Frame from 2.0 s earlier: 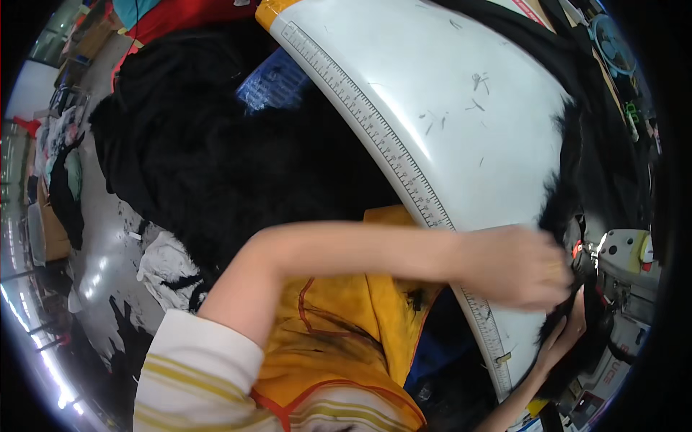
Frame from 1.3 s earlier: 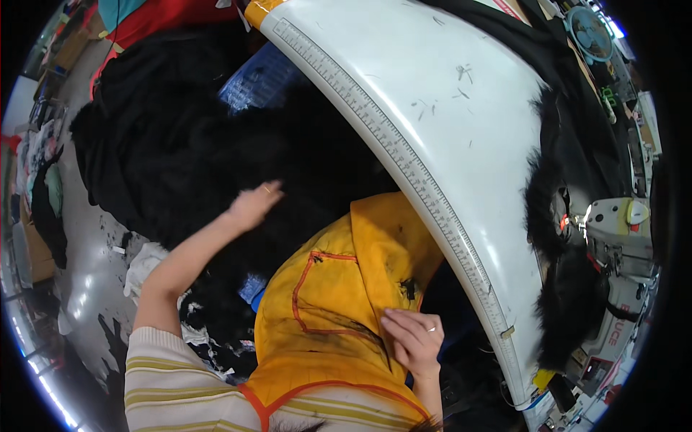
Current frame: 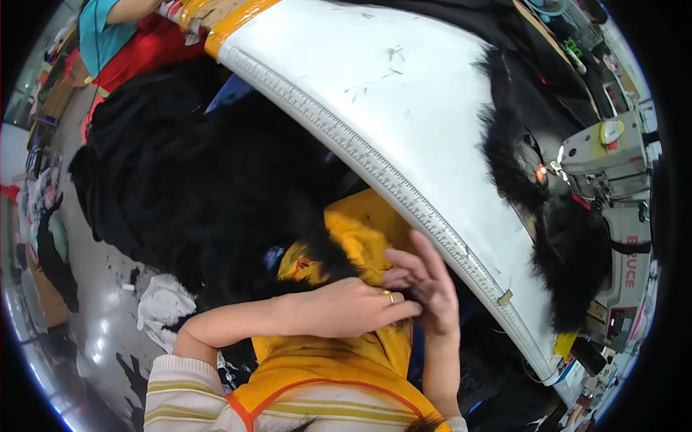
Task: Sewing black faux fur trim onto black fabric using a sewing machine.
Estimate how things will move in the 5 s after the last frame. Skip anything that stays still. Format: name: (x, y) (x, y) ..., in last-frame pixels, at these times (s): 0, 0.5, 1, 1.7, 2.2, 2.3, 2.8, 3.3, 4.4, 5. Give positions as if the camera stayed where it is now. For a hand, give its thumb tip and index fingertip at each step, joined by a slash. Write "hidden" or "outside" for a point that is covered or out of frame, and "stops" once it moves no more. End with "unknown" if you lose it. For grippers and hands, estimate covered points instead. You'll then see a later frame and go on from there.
black fur-trimmed garment: (535, 160) (535, 160) (535, 160) (535, 160) (535, 160) (535, 160) (535, 160) (529, 135) (518, 133) (524, 138)
black faux fur strip: (319, 248) (223, 164) (151, 91) (339, 275) (439, 291) (444, 264) (422, 252) (397, 252) (412, 231) (431, 227)
left hand: (377, 313)/(409, 306) (213, 156)/(214, 143) (123, 64)/(133, 63) (343, 299)/(360, 281) (177, 22)/(192, 2) (211, 3)/outside (506, 210)/(509, 219) (475, 225)/(497, 222) (463, 178)/(478, 177) (500, 182)/(504, 172)
right hand: (439, 297)/(408, 237) (384, 307)/(376, 287) (372, 297)/(362, 278) (395, 293)/(404, 239) (540, 382)/(540, 365) (526, 354)/(516, 338) (474, 277)/(475, 266) (524, 222)/(532, 201) (518, 221)/(525, 209) (518, 223)/(523, 209)

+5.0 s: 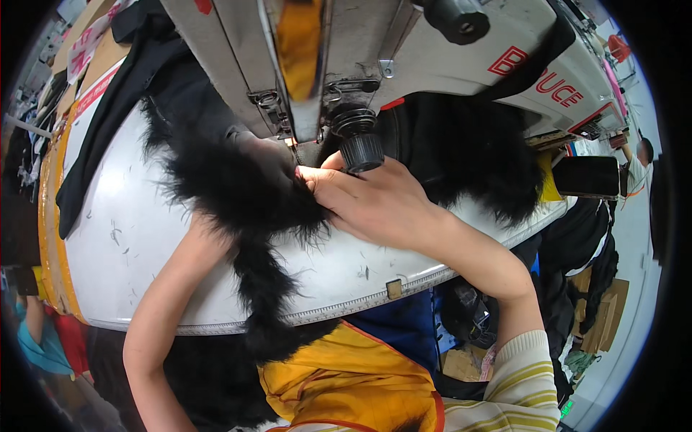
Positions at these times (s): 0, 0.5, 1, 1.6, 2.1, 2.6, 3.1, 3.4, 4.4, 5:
black fur-trimmed garment: (232, 140) (231, 135) (225, 139) (224, 144) (224, 144) (221, 141) (220, 133) (217, 124) (225, 111) (233, 128)
black faux fur strip: (265, 308) (267, 303) (273, 300) (270, 307) (275, 306) (265, 305) (268, 302) (266, 297) (268, 292) (289, 302)
left hand: (283, 184)/(278, 167) (272, 185)/(274, 156) (268, 197)/(268, 164) (264, 203)/(275, 177) (254, 209)/(258, 177) (178, 217)/(173, 190) (263, 214)/(275, 185) (274, 195)/(287, 168) (274, 179)/(278, 155) (281, 228)/(282, 187)
right hand: (333, 205)/(319, 192) (332, 201)/(321, 195) (328, 211)/(316, 206) (330, 215)/(316, 204) (327, 204)/(286, 175) (323, 208)/(281, 186) (338, 202)/(308, 181) (343, 195)/(346, 180) (351, 180)/(369, 177) (386, 183)/(344, 159)

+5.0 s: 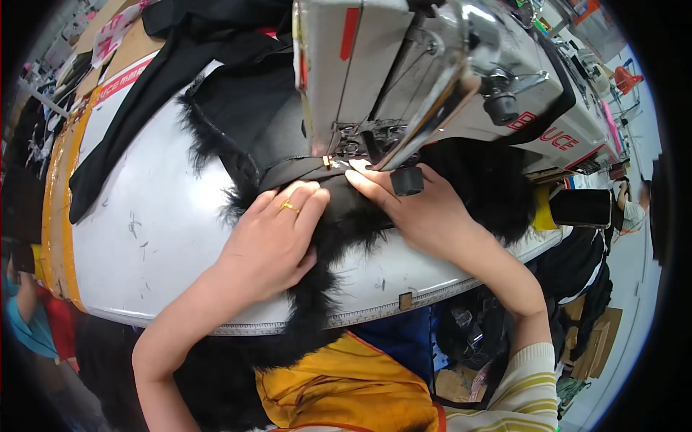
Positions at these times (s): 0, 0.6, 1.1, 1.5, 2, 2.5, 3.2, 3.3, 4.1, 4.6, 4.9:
black fur-trimmed garment: (270, 140) (272, 144) (273, 150) (272, 150) (277, 116) (274, 117) (265, 114) (265, 114) (266, 112) (276, 105) (275, 101)
black faux fur strip: (308, 308) (290, 315) (304, 316) (287, 312) (268, 296) (270, 299) (258, 301) (257, 301) (253, 289) (259, 293) (257, 296)
left hand: (306, 239)/(313, 201) (322, 232)/(335, 208) (347, 237)/(341, 207) (306, 253)/(318, 218) (302, 212)/(320, 177) (302, 208)/(319, 175) (277, 189)/(306, 166) (275, 196)/(310, 170) (293, 192)/(316, 175) (299, 184)/(317, 168) (298, 177)/(317, 165)
right hand: (403, 206)/(368, 181) (384, 205)/(357, 187) (382, 202)/(349, 182) (394, 192)/(379, 180) (400, 171)/(398, 164) (392, 184)/(392, 181) (387, 202)/(343, 172) (389, 201)/(344, 175) (400, 181)/(393, 177) (406, 169)/(396, 171) (383, 168)/(383, 166)

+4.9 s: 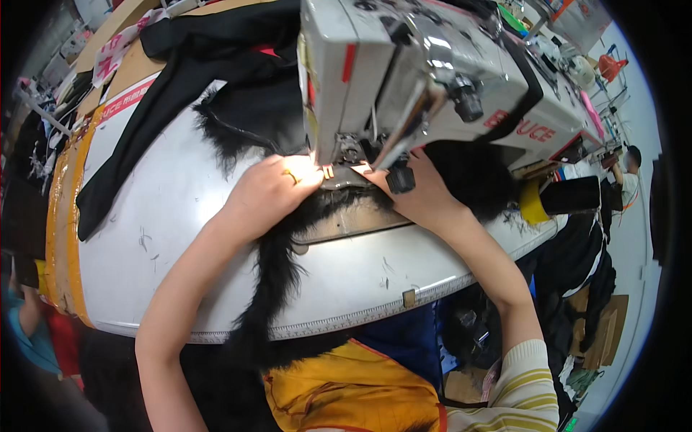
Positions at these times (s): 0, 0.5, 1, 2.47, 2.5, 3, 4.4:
black fur-trimmed garment: (276, 119) (265, 124) (263, 124) (262, 136) (260, 136) (263, 146) (262, 138)
left hand: (300, 189)/(318, 176) (298, 198)/(302, 194) (298, 193)/(309, 186) (302, 200)/(319, 187) (296, 197)/(313, 184) (294, 214)/(322, 192) (296, 197)/(316, 177)
right hand: (379, 177)/(379, 174) (382, 218)/(350, 193) (394, 193)/(376, 181) (373, 226)/(349, 188) (375, 224)/(348, 189) (408, 224)/(366, 201) (403, 197)/(375, 180)

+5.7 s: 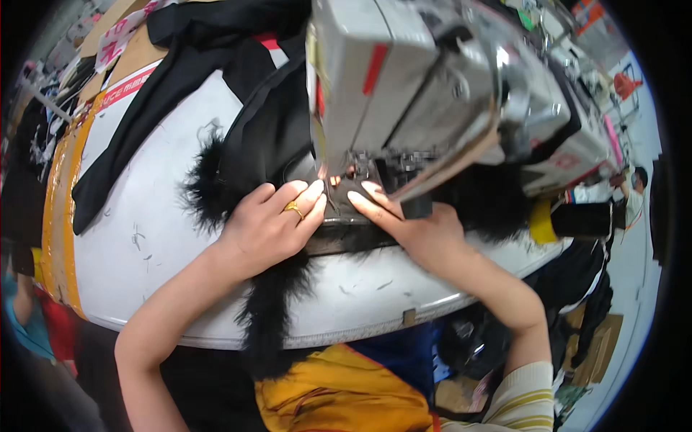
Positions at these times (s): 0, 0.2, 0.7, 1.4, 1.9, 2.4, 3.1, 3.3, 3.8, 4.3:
black fur-trimmed garment: (276, 146) (277, 138) (274, 141) (275, 136) (277, 137) (275, 133) (288, 160) (292, 165) (295, 134) (347, 193)
black faux fur strip: (266, 322) (278, 319) (276, 318) (276, 317) (273, 321) (277, 361) (277, 361) (277, 361) (273, 321) (272, 330)
left hand: (306, 214)/(320, 198) (309, 209)/(325, 192) (292, 212)/(312, 197) (300, 198)/(321, 185) (298, 201)/(321, 186) (346, 188)/(342, 168) (404, 250)/(403, 244) (404, 317)/(412, 297) (302, 183)/(303, 179) (340, 266)/(351, 261)
right hand: (398, 220)/(364, 197) (402, 210)/(390, 199) (409, 211)/(394, 195) (411, 205)/(389, 181) (403, 212)/(385, 185) (393, 225)/(379, 187) (400, 202)/(382, 178) (379, 246)/(344, 228) (355, 158)/(355, 166) (486, 263)/(490, 249)

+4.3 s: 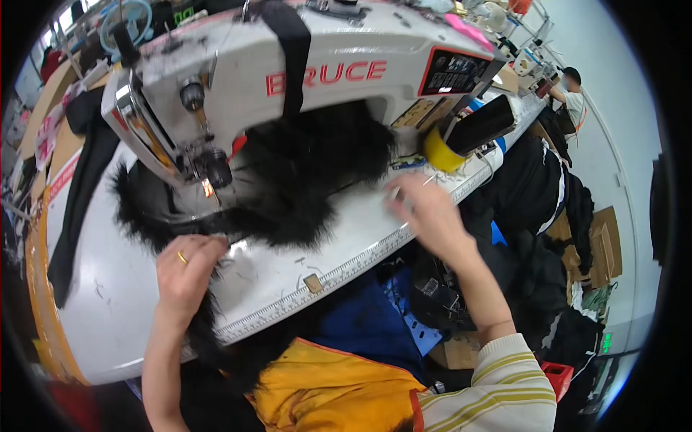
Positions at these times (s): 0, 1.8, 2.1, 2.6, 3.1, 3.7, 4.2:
black fur-trimmed garment: (205, 194) (190, 172) (186, 171) (183, 170) (181, 172) (184, 171) (185, 168)
left hand: (227, 255)/(228, 246) (206, 195)/(196, 190) (206, 196)/(203, 187) (209, 193)/(199, 192) (208, 194)/(207, 185) (209, 196)/(201, 194) (210, 195)/(204, 193)
right hand: (386, 211)/(383, 196) (274, 196)/(276, 179) (272, 182)/(256, 177) (256, 192)/(274, 185) (251, 190)/(250, 183) (240, 185)/(252, 175) (230, 188)/(249, 181)

